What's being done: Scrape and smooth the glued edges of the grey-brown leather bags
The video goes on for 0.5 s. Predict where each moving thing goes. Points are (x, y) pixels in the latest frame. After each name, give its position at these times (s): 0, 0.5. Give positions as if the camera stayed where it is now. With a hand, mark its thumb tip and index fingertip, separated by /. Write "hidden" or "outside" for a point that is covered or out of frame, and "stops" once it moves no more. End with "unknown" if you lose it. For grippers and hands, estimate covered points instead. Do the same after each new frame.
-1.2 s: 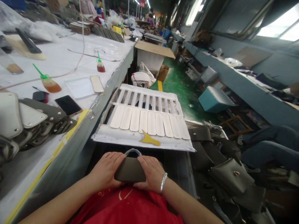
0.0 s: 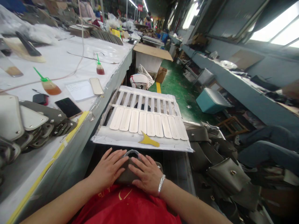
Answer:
grey-brown leather bag: (130, 169) (135, 176)
left hand: (122, 170)/(128, 161) (106, 192)/(117, 176)
right hand: (133, 185)/(129, 167) (161, 201)/(155, 179)

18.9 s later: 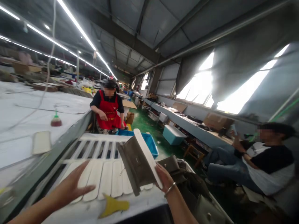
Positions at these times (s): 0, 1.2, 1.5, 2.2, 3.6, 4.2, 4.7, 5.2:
grey-brown leather bag: (136, 165) outside outside outside outside outside outside outside
white oblong base insert: (147, 157) outside outside outside outside outside outside outside
right hand: (155, 164)/(150, 161) outside unknown

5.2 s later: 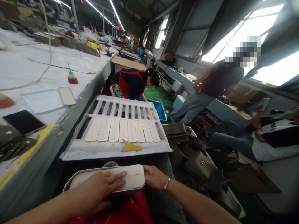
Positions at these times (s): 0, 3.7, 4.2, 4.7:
grey-brown leather bag: (105, 188) (113, 171) (111, 176) (109, 181)
white oblong base insert: (110, 179) (115, 173) (112, 177) (109, 182)
right hand: (141, 177)/(135, 173) (148, 180)/(146, 178) unknown

